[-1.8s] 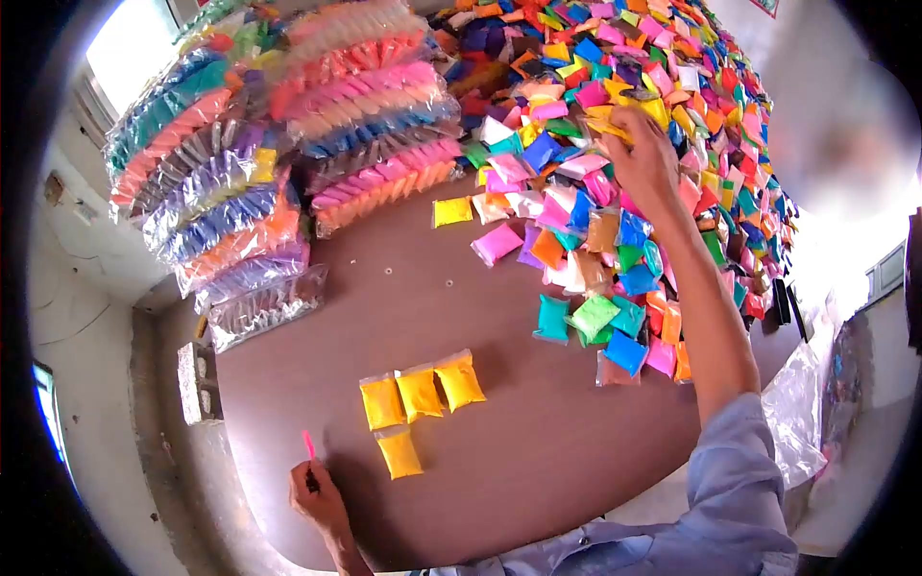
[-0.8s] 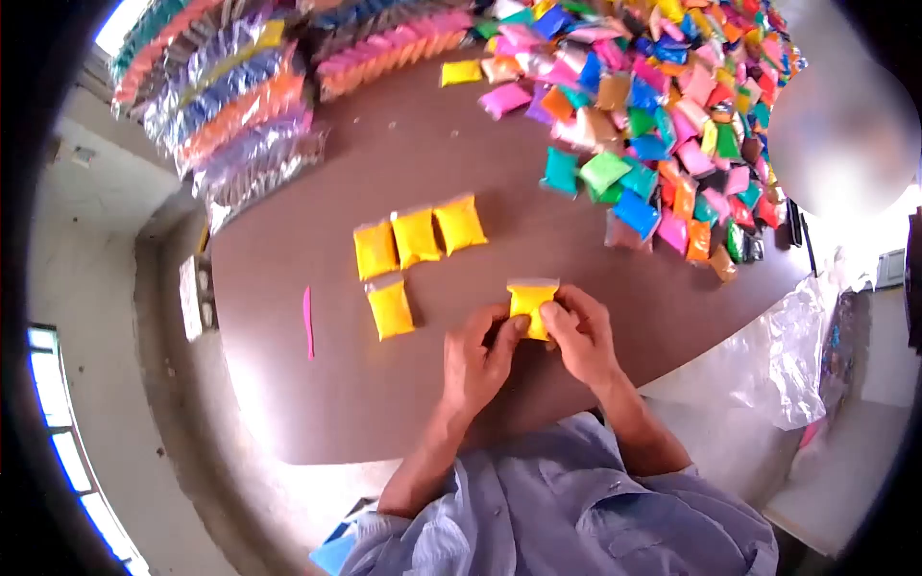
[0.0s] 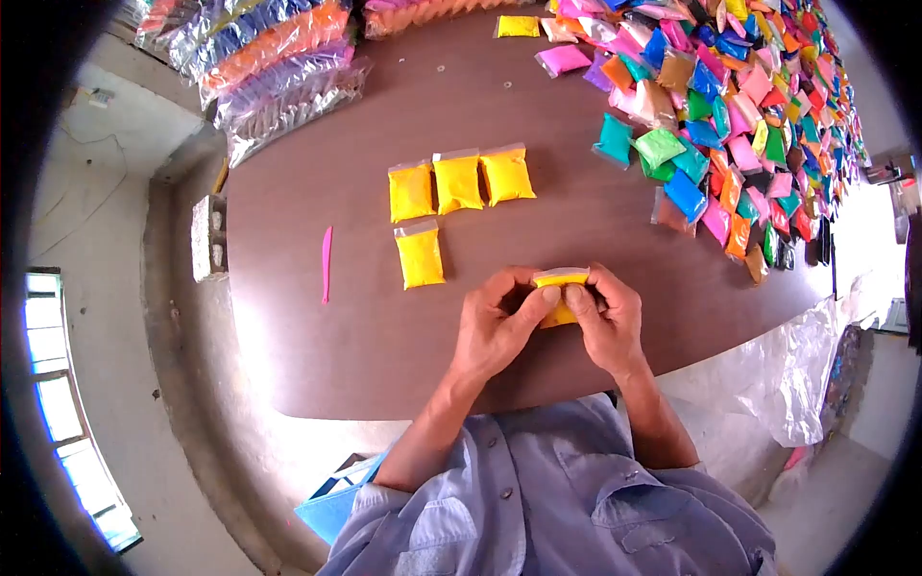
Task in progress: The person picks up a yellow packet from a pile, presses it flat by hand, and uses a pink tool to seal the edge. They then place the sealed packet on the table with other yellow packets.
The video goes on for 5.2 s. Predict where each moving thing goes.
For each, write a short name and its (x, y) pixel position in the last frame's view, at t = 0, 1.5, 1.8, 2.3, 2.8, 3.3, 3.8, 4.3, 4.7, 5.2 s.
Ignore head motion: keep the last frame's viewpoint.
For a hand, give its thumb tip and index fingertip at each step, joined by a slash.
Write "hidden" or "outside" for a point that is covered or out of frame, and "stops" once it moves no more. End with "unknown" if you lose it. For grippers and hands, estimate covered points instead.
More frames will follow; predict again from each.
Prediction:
yellow packet: (560, 295) (566, 275) (558, 282) (554, 292) (555, 294) (558, 302) (553, 286) (548, 284) (549, 291) (549, 295)

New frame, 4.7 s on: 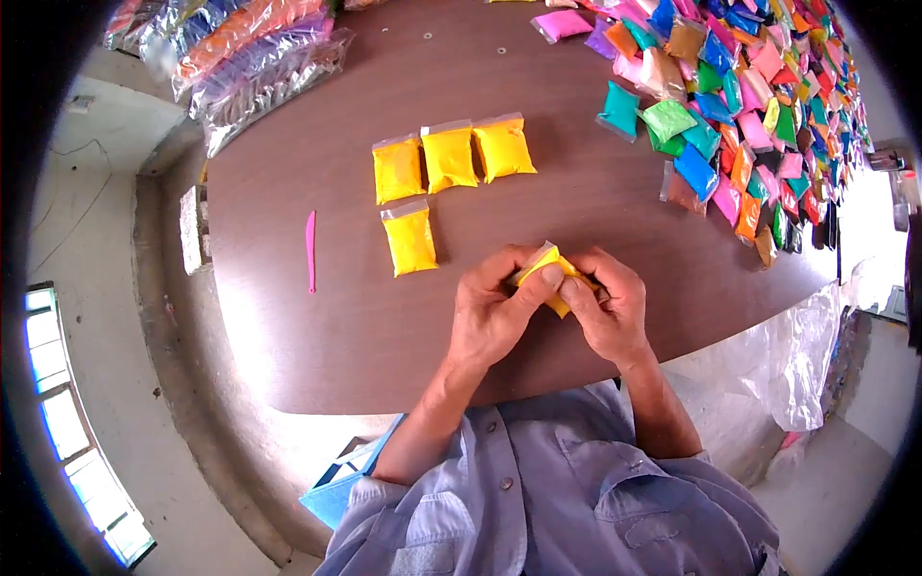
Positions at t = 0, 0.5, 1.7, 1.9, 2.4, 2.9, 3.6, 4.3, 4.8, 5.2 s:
yellow packet: (553, 276) (553, 280) (560, 270) (558, 268) (555, 274) (567, 263) (562, 265) stops
right hand: (563, 286)/(563, 272) (567, 280)/(570, 270) (578, 275)/(573, 257) (574, 278)/(570, 260) (567, 286)/(566, 266) (579, 271)/(582, 252) (580, 268)/(572, 260) stops

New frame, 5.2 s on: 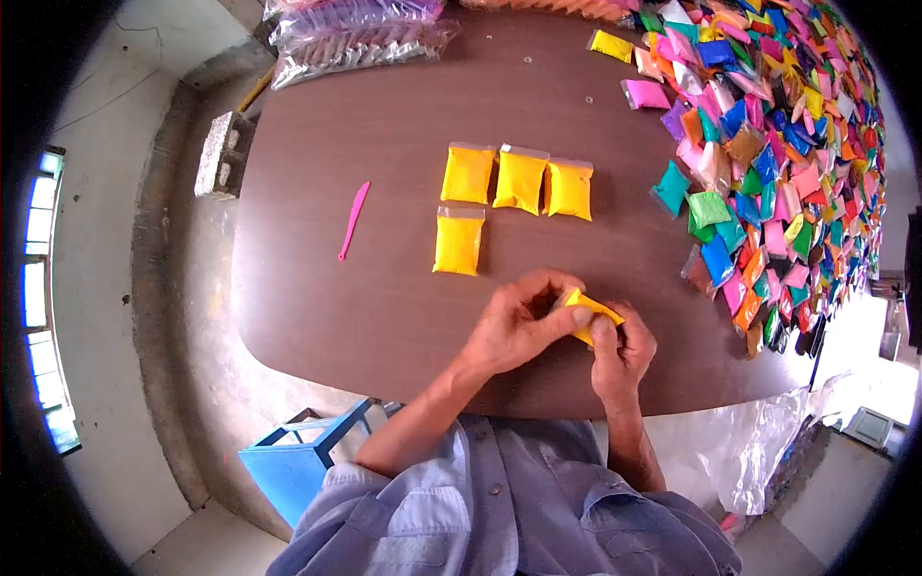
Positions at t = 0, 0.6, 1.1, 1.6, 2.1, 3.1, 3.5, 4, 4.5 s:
right hand: (601, 316)/(598, 305) (595, 319)/(594, 308) (610, 312)/(602, 304) (606, 315)/(599, 303) (636, 310)/(620, 296) (604, 313)/(606, 299) (599, 313)/(599, 300) (611, 314)/(603, 306) (610, 309)/(600, 304)

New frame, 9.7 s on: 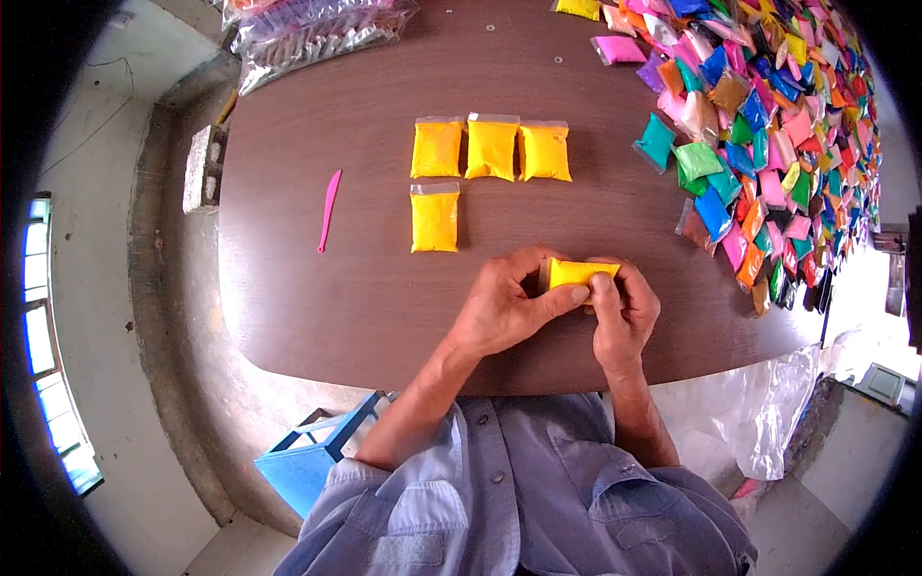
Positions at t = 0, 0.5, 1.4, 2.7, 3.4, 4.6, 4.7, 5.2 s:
yellow packet: (581, 276) (578, 282) (580, 279) (575, 276) (578, 276) (631, 255) (618, 263) (595, 273)
left hand: (578, 293)/(567, 274) (573, 287)/(566, 271) (572, 280)/(568, 266) (569, 283)/(559, 269) (576, 287)/(567, 261) (515, 285)/(509, 267) (452, 277)/(448, 260) (338, 252)/(336, 243)
right hand: (599, 278)/(590, 269) (593, 278)/(585, 267) (595, 277)/(587, 270) (592, 278)/(587, 263) (591, 278)/(590, 263) (626, 270)/(643, 255) (616, 279)/(638, 266) (565, 332)/(594, 279)

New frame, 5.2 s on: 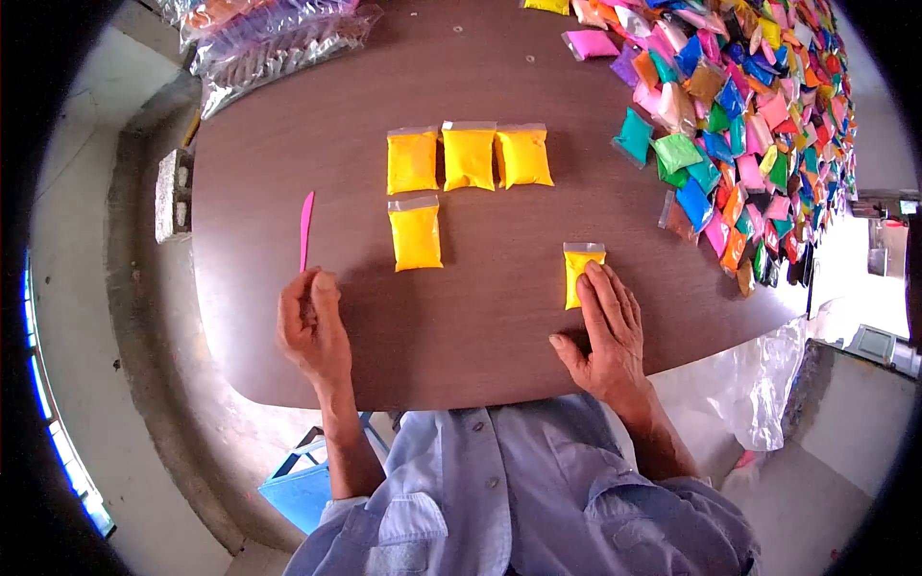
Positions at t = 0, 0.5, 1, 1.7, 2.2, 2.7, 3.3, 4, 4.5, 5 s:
yellow packet: (583, 275) (584, 282) (584, 282) (584, 282) (568, 274) (573, 273) (574, 277) (586, 300) stops
pink plastic knife tool: (305, 233) (305, 233) (304, 235) (305, 228) (305, 228) (296, 231) (374, 230) (547, 282) (578, 287) (575, 260)
left hand: (320, 280)/(316, 269) (304, 279)/(311, 270) (302, 274)/(306, 269) (304, 240)/(295, 241) (299, 237)/(294, 239) (292, 238)/(289, 240) (413, 265)/(417, 247) (546, 283)/(538, 281) (577, 284)/(567, 283) (577, 261)/(565, 259)
right hand: (558, 336)/(582, 281) (573, 339)/(597, 288) (573, 334)/(594, 284) (578, 328)/(586, 289) (568, 318)/(570, 289) (570, 319)/(571, 290) (569, 318)/(574, 294) (586, 335)/(585, 316) stops

